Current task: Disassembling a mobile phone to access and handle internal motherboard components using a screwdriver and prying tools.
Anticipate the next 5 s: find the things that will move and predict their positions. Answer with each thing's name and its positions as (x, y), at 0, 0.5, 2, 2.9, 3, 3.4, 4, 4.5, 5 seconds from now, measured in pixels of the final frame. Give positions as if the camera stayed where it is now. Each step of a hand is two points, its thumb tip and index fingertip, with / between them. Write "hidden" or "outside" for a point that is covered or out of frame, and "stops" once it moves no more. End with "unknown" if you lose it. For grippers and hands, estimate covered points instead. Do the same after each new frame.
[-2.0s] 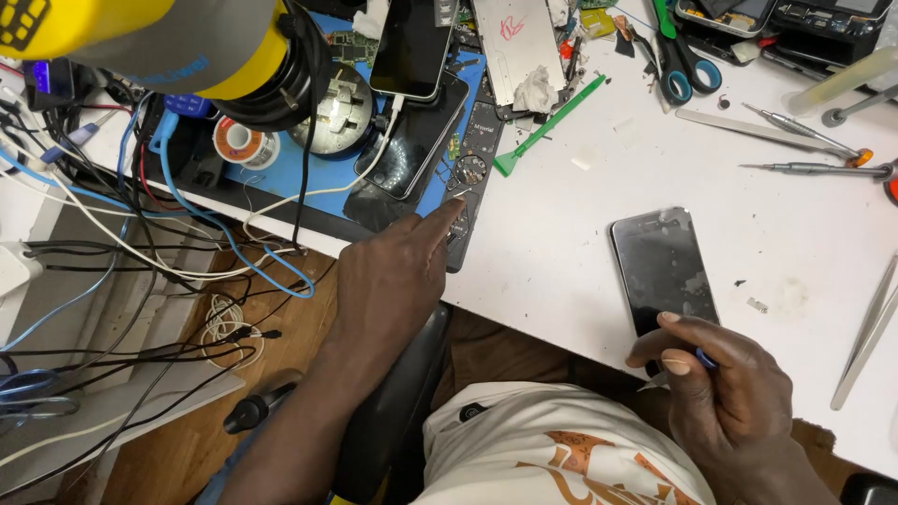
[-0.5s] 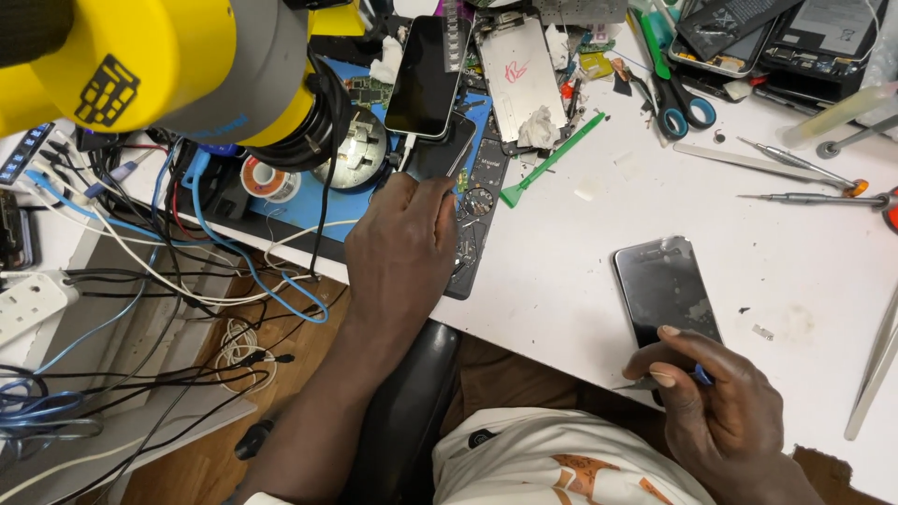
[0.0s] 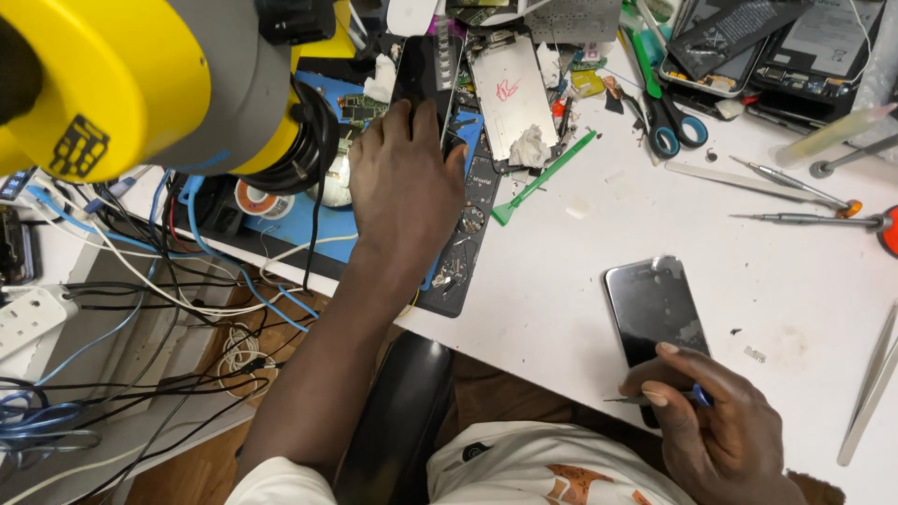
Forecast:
blue-capped precision screwdriver: (666, 397) (632, 171) (410, 8) (425, 1) outside (406, 5) outside (389, 23) (364, 67)
smartphone with white charging cable: (427, 81) (435, 88) (440, 103) (436, 98) (435, 94) (433, 89) stops
left hand: (461, 150)/(430, 104) (473, 118)/(401, 75) (473, 138)/(407, 89) (465, 139)/(403, 100) (464, 138)/(406, 92) (468, 123)/(397, 79) (473, 146)/(398, 88) (438, 119)/(371, 100) (431, 136)/(391, 117)
right hand: (661, 392)/(668, 347) (622, 185)/(624, 159) (407, 2)/(393, 1) outside outside (408, 2)/outside outside (392, 26)/(389, 25) (371, 68)/(351, 68)

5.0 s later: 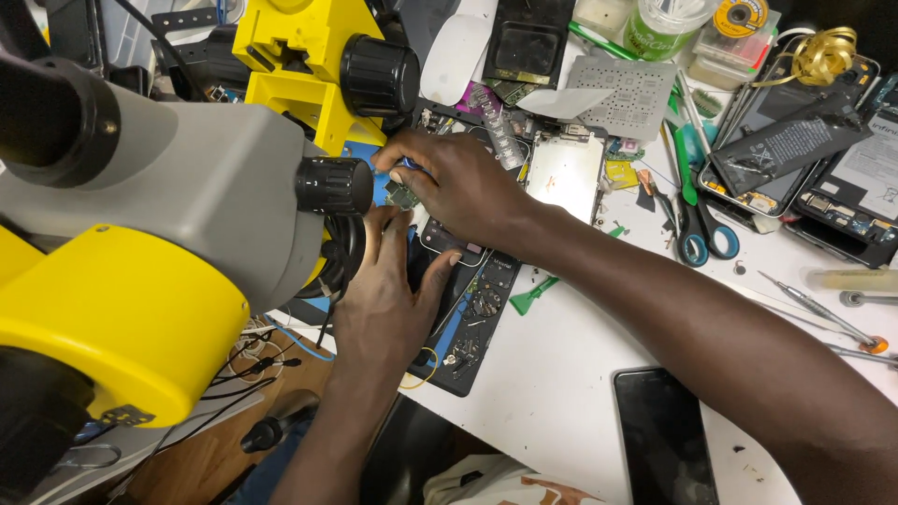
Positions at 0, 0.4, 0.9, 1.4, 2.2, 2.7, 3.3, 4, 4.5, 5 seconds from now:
blue-capped precision screwdriver: (393, 168) (400, 157) (478, 113) (464, 131) (437, 135) (444, 134) (476, 114) (479, 121) (467, 104) (503, 74)
smartphone with white charging cable: (456, 236) (456, 236) (472, 200) (482, 212) (474, 224) (472, 227) (478, 216) stops
left hand: (454, 251)/(415, 215) (448, 251)/(416, 217) (498, 242)/(444, 184) (497, 264)/(454, 192) (507, 248)/(447, 187) (483, 217)/(415, 166) (387, 229)/(417, 183) (414, 186)/(398, 173) (371, 163)/(397, 151) (385, 179)/(438, 134)
right hand: (400, 170)/(379, 168) (410, 163)/(392, 155) (476, 118)/(467, 75) (462, 123)/(459, 95) (434, 137)/(424, 131) (444, 134)/(439, 119) (466, 116)/(464, 95) (473, 113)/(466, 89) (476, 109)/(462, 96) (504, 68)/(505, 53)

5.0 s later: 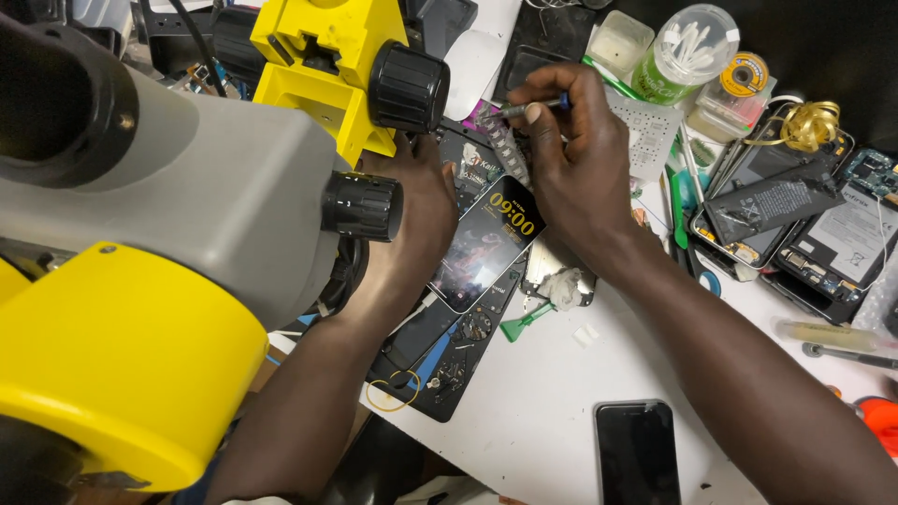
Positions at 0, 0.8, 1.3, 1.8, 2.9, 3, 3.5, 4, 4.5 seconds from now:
blue-capped precision screwdriver: (526, 108) (589, 116) hidden hidden hidden hidden (561, 131) (553, 156) (560, 167)
smartphone with white charging cable: (487, 243) (492, 223) (452, 188) (464, 177) stops
clear blister strip of components: (505, 146) (505, 146) (508, 143) (513, 141) (513, 133) (511, 138) (546, 143) (552, 119) (558, 123)
left hand: (378, 191)/(437, 151) (508, 248)/(459, 178) (475, 202)/(420, 147) (523, 220)/(479, 209) (498, 273)/(475, 294) (497, 268)/(473, 287) (498, 255)/(469, 261) (494, 246)/(478, 235) (487, 229)/(482, 203)
right hand: (529, 103)/(530, 87) (582, 109)/(594, 69) (536, 176)/(529, 141) (550, 177)/(540, 146) (522, 198)/(513, 187) (523, 196)/(515, 189) (554, 140)/(547, 116) (524, 154)/(542, 146) (530, 168)/(554, 160)

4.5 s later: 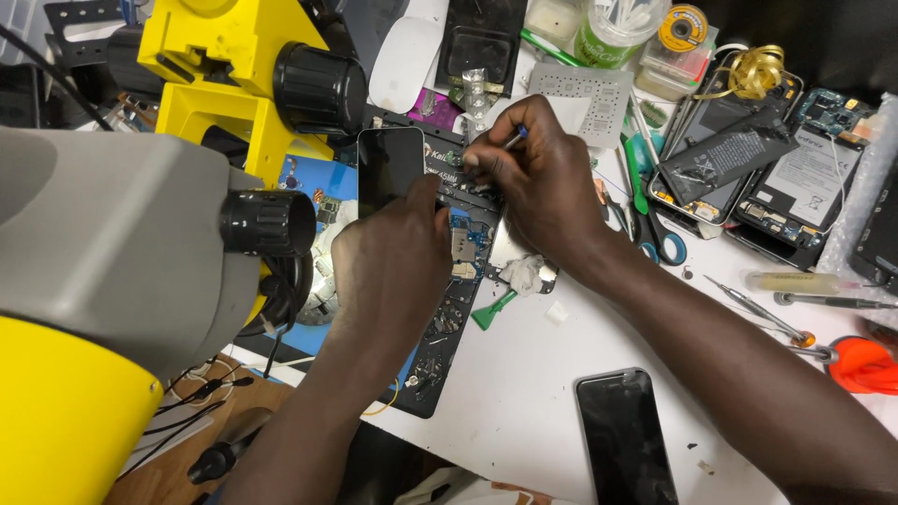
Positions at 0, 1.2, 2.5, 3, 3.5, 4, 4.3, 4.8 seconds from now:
blue-capped precision screwdriver: (502, 147) (511, 149) (525, 143) (542, 130) (547, 124) (547, 128) (559, 128) (542, 135)
clear blister strip of components: (474, 104) (486, 108) (486, 108) (506, 112) (524, 115) (511, 118) (529, 120) (521, 120)
left hand: (444, 219)/(436, 193) (436, 188)/(451, 186) (471, 219)/(472, 211) (435, 193)/(458, 161) (424, 151)/(433, 154) (444, 164)/(464, 158) (454, 176)/(467, 176) (453, 190)/(464, 196)
right hand: (472, 152)/(494, 140) (485, 164)/(510, 130) (510, 159)/(531, 113) (529, 144)/(542, 102) (532, 137)/(547, 106) (536, 139)/(545, 109) (549, 137)/(560, 100) (526, 146)/(540, 114)

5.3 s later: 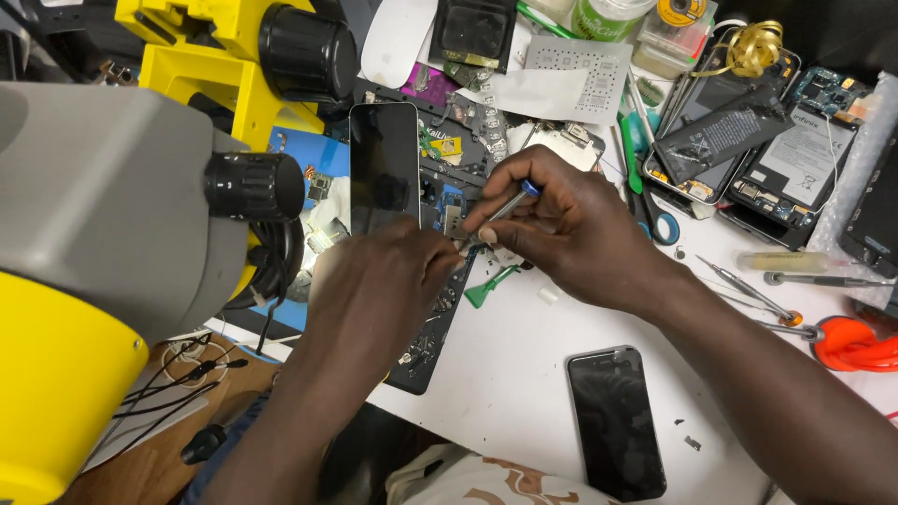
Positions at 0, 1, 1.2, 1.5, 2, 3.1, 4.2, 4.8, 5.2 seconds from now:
blue-capped precision screwdriver: (502, 210) (561, 149) (574, 142) (572, 130) (553, 130) (585, 122) hidden hidden (555, 176)
yellow and grey microscope: (112, 196) (112, 196) (112, 196) (112, 196) (112, 196) (112, 196) (66, 190) (40, 190) (43, 184)
silver-backed phone screen panel: (558, 151) (558, 151) (542, 218) (557, 234) (558, 242) (556, 267) stops
clear blister strip of components: (491, 123) (481, 129) (416, 123) (427, 114) (414, 124) stops
crumpled grey tissue wad: (511, 246) (511, 246) (527, 259) (546, 279) (559, 286) stops
left hand: (451, 258)/(443, 271) (460, 196)/(476, 189) (448, 178)/(456, 186) (459, 172)/(472, 180) (464, 160)/(468, 169) (501, 201)/(469, 166) (401, 132)/(346, 8) (364, 144)/(325, 25) (388, 193)/(350, 83)
right hand: (485, 231)/(487, 200) (553, 158)/(556, 134) (556, 151)/(563, 127) (566, 134)/(568, 117) (542, 137)/(547, 120) (572, 120)/(592, 76) (534, 207)/(531, 204) (529, 208)/(540, 203) (560, 187)/(540, 157)

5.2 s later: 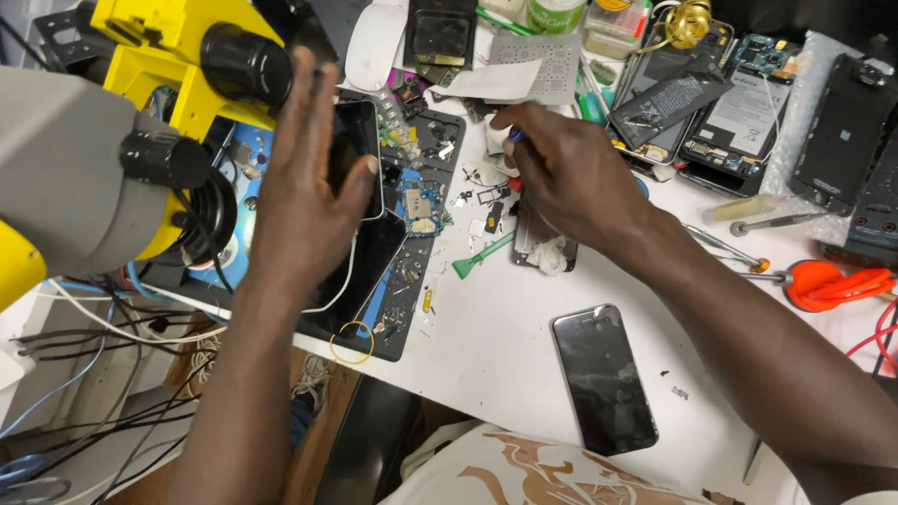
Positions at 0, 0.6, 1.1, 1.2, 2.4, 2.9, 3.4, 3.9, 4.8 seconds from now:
blue-capped precision screwdriver: (511, 139) (523, 149) (506, 189) (505, 192) (564, 200) (560, 218) (571, 219) (582, 214) (585, 212)
silver-backed phone screen panel: (542, 236) (542, 236) (542, 236) (542, 236) (551, 202) (552, 191) (563, 175) (571, 180) (572, 176)
green plastic pry tool: (488, 251) (488, 251) (488, 251) (488, 251) (518, 278) (536, 281) stops
small yellow flex strip: (428, 299) (427, 303) (465, 292) (465, 292) (489, 226) hidden hidden hidden (493, 255)
small red plastic piece: (515, 184) (515, 184) (515, 184) (515, 184) (515, 184) (515, 184) (515, 184) (507, 224) (510, 233)
left hand: (368, 166)/(323, 66) (427, 332)/(423, 315) (458, 359)/(455, 349) (451, 375)/(447, 354) (507, 269)/(507, 230) (508, 219)/(489, 193) (504, 194)/(504, 175) (523, 247)/(503, 209) (503, 176)/(513, 145)
right hand: (515, 148)/(496, 124) (511, 152)/(518, 120) (500, 183)/(496, 151) (494, 200)/(486, 171) (539, 211)/(567, 192) (530, 238)/(574, 196) (548, 225)/(578, 191) (563, 219)/(587, 181) (567, 221)/(587, 178)

